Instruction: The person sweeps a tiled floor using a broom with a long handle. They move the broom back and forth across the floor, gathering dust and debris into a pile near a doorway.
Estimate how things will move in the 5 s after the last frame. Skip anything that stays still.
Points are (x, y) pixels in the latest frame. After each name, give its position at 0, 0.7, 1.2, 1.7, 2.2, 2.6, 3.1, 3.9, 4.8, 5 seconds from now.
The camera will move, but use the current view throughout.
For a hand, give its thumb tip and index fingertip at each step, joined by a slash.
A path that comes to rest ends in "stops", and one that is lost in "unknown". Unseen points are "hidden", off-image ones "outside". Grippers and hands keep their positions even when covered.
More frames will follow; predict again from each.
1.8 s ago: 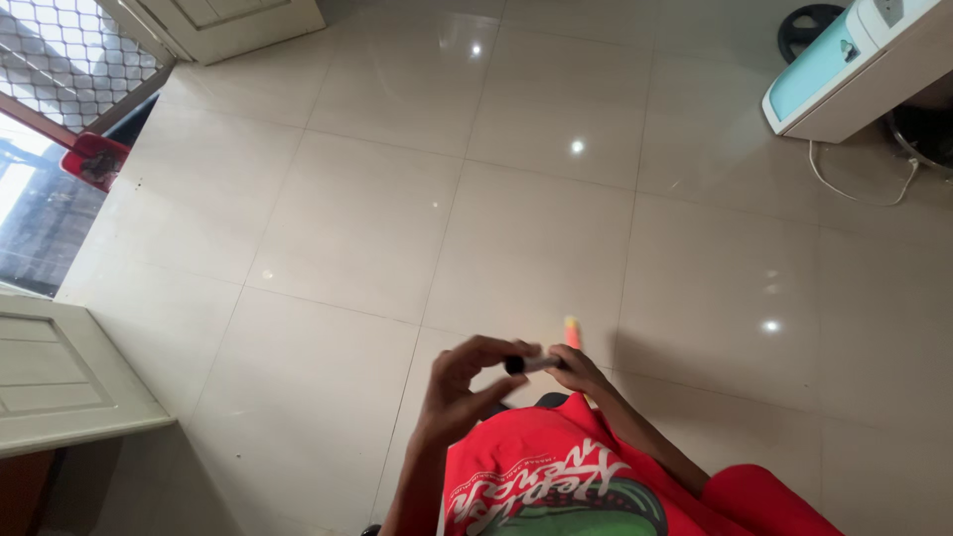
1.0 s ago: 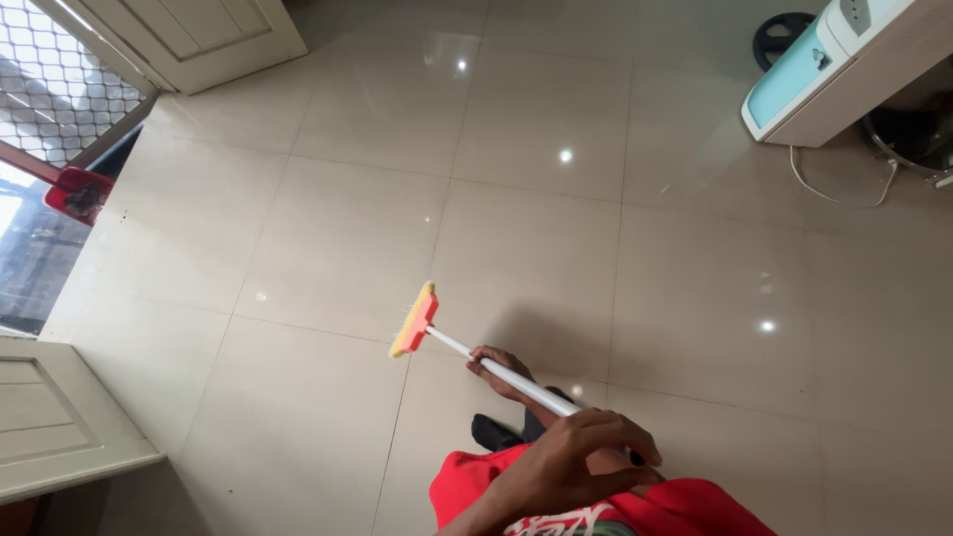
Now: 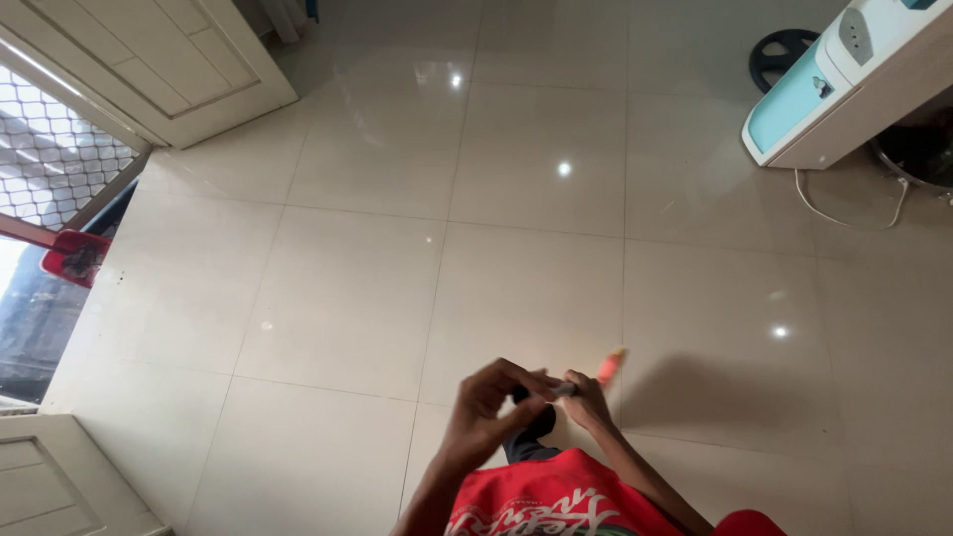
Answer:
long-handled broom with orange and yellow head: (572, 389) (542, 317) (666, 301) (638, 259) (567, 244) (649, 207) (589, 200) (651, 167) (605, 170) (608, 167)
left hand: (544, 402)/(539, 392) (533, 335)/(534, 307) (653, 324)/(648, 315) (630, 283)/(628, 276) (546, 263)/(548, 258) (633, 236)/(635, 233) (573, 228)/(575, 221) (636, 212)/(635, 208) (587, 207)/(579, 200) (590, 206)/(582, 199)
right hand: (557, 385)/(563, 386) (569, 301)/(558, 311) (723, 274)/(724, 291) (677, 243)/(687, 257) (667, 221)/(672, 247) (691, 173)/(709, 195) (643, 165)/(648, 178) (701, 112)/(716, 128) (691, 124)/(702, 137) (695, 118)/(707, 128)

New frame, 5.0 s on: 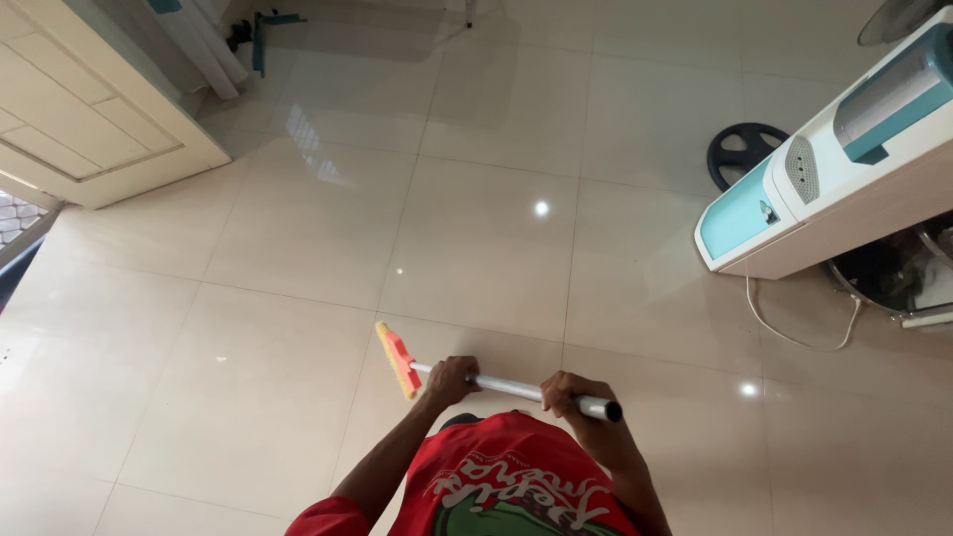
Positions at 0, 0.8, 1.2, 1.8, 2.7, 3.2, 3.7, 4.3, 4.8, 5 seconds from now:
long-handled broom with orange and yellow head: (482, 381) (583, 386) (581, 370) (574, 402) (527, 366) (369, 297) (474, 325) (461, 342) (373, 303) (394, 314)
left hand: (483, 386)/(475, 376) (578, 399)/(571, 394) (594, 384)/(598, 368) (664, 498)/(651, 502) (506, 330)/(493, 354) (473, 328)/(471, 338) (414, 277)/(412, 319) (539, 387)/(511, 409) (347, 297)/(340, 317) (269, 269)/(277, 279)
right hand: (550, 396)/(563, 412) (567, 385)/(577, 394) (568, 396)/(576, 360) (560, 424)/(568, 400) (516, 371)/(521, 365) (381, 327)/(382, 314) (481, 354)/(486, 360) (460, 360)/(466, 355) (403, 343)/(396, 322) (422, 345)/(427, 334)

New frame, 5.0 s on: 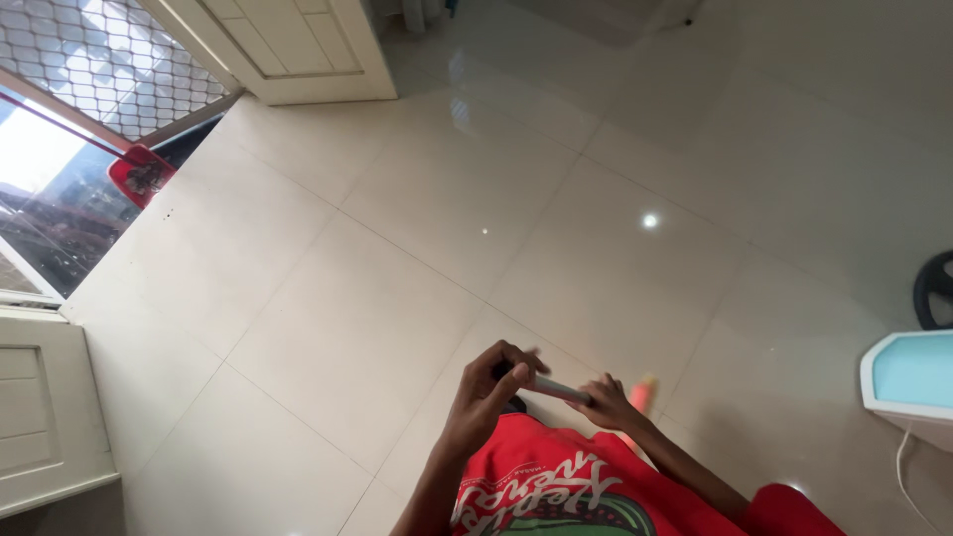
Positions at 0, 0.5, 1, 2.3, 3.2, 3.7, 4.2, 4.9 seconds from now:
long-handled broom with orange and yellow head: (581, 398) (493, 328) (423, 280) (456, 227) (279, 178) (279, 207) (259, 160) outside
left hand: (527, 365)/(528, 374) (518, 377)/(516, 351) (538, 347)/(541, 312) (458, 233)/(466, 249) (306, 196)/(318, 208) (322, 232)/(333, 240) (298, 190)/(297, 197) (210, 41)/(175, 33)
right hand: (565, 404)/(571, 391) (485, 324)/(485, 331) (419, 302)/(422, 298) (490, 209)/(495, 193) (268, 140)/(280, 123) (211, 109)/(243, 108) (177, 74)/(200, 58) outside

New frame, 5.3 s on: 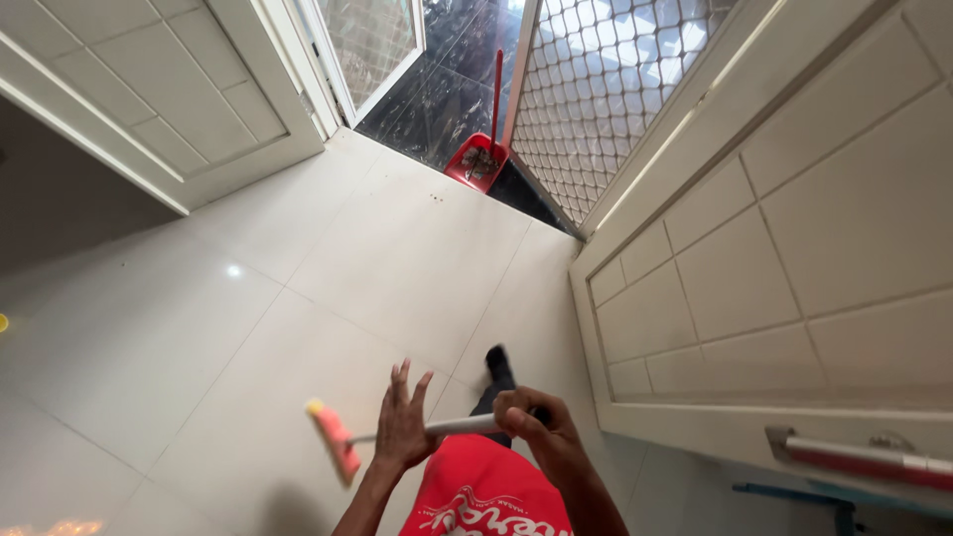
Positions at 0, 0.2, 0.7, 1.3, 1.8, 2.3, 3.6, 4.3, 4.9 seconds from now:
long-handled broom with orange and yellow head: (426, 430) (436, 402) (521, 244) (495, 263) (454, 318) (526, 198) (552, 112) (546, 98) (508, 136)
left hand: (445, 426)/(428, 367) (450, 403)/(438, 354) (520, 262)/(526, 247) (495, 299)/(499, 291) (458, 348)/(452, 338) (536, 214)/(530, 219) (549, 151)/(551, 149) (559, 82)/(555, 76) (543, 91)/(525, 105)
right hand: (510, 409)/(527, 429) (507, 372)/(527, 388) (539, 295)/(576, 281) (538, 257)/(564, 242) (489, 267)/(512, 264) (519, 239)/(550, 232) (573, 95)/(600, 102) (555, 116)/(540, 117) (495, 185)/(494, 180)

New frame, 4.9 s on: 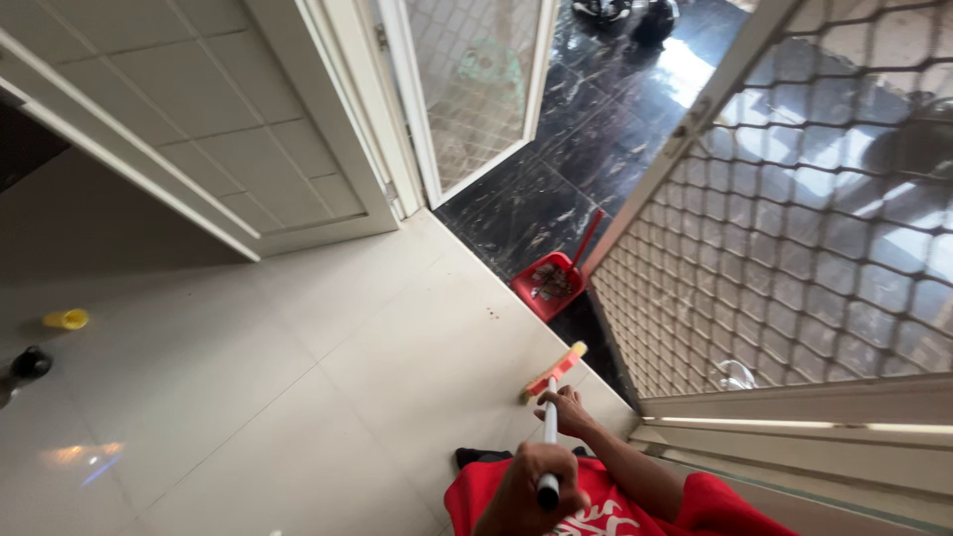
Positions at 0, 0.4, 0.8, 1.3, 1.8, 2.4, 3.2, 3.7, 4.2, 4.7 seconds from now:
long-handled broom with orange and yellow head: (551, 412) (474, 452) (423, 450) (513, 346) (525, 309) (526, 314) (490, 319) (464, 335) (434, 371) (360, 428)
left hand: (586, 493)/(558, 491) outside (479, 477)/(465, 497) (505, 357)/(502, 381) (581, 269)/(566, 299) (551, 278)/(552, 283) (578, 284)/(565, 268) (468, 329)/(469, 330) (364, 410)/(376, 404) (452, 341)/(444, 342)
right hand: (532, 414)/(534, 401) (465, 463)/(475, 459) (425, 470)/(426, 461) (508, 353)/(504, 348) (495, 337)/(500, 331) (517, 345)/(521, 338) (483, 340)/(479, 345) (470, 351)/(474, 345) (446, 371)/(451, 362) (375, 437)/(375, 427)

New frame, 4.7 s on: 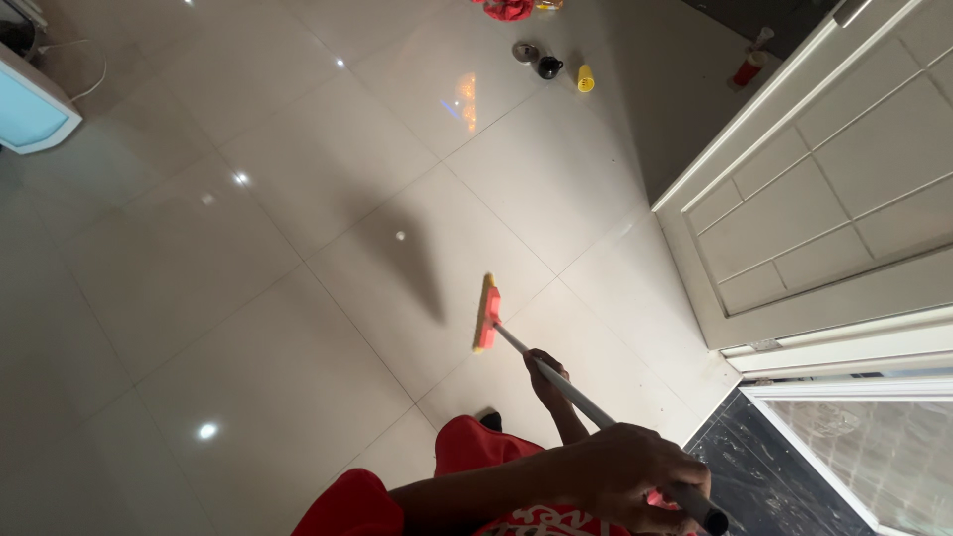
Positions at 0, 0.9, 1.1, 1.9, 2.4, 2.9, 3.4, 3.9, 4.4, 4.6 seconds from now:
long-handled broom with orange and yellow head: (543, 369) (598, 447) (591, 424) (457, 285) (491, 327) (578, 408) (529, 358) (413, 253) (366, 216) (342, 207)
left hand: (689, 527)/(679, 506) (556, 379)/(556, 373) (606, 396)/(605, 387) (502, 322)/(497, 291) (493, 345)/(493, 312) (585, 427)/(577, 418) (541, 378)/(537, 369) (444, 279)/(442, 257) (362, 213)/(357, 184) (353, 194)/(365, 172)
right hand: (518, 365)/(525, 362) (594, 449)/(603, 449) (568, 412)/(582, 404) (499, 311)/(496, 316) (526, 347)/(518, 356) (596, 465)/(600, 475) (537, 408)/(562, 423) (440, 272)/(438, 279) (381, 236)/(386, 228) (361, 243)/(368, 239)

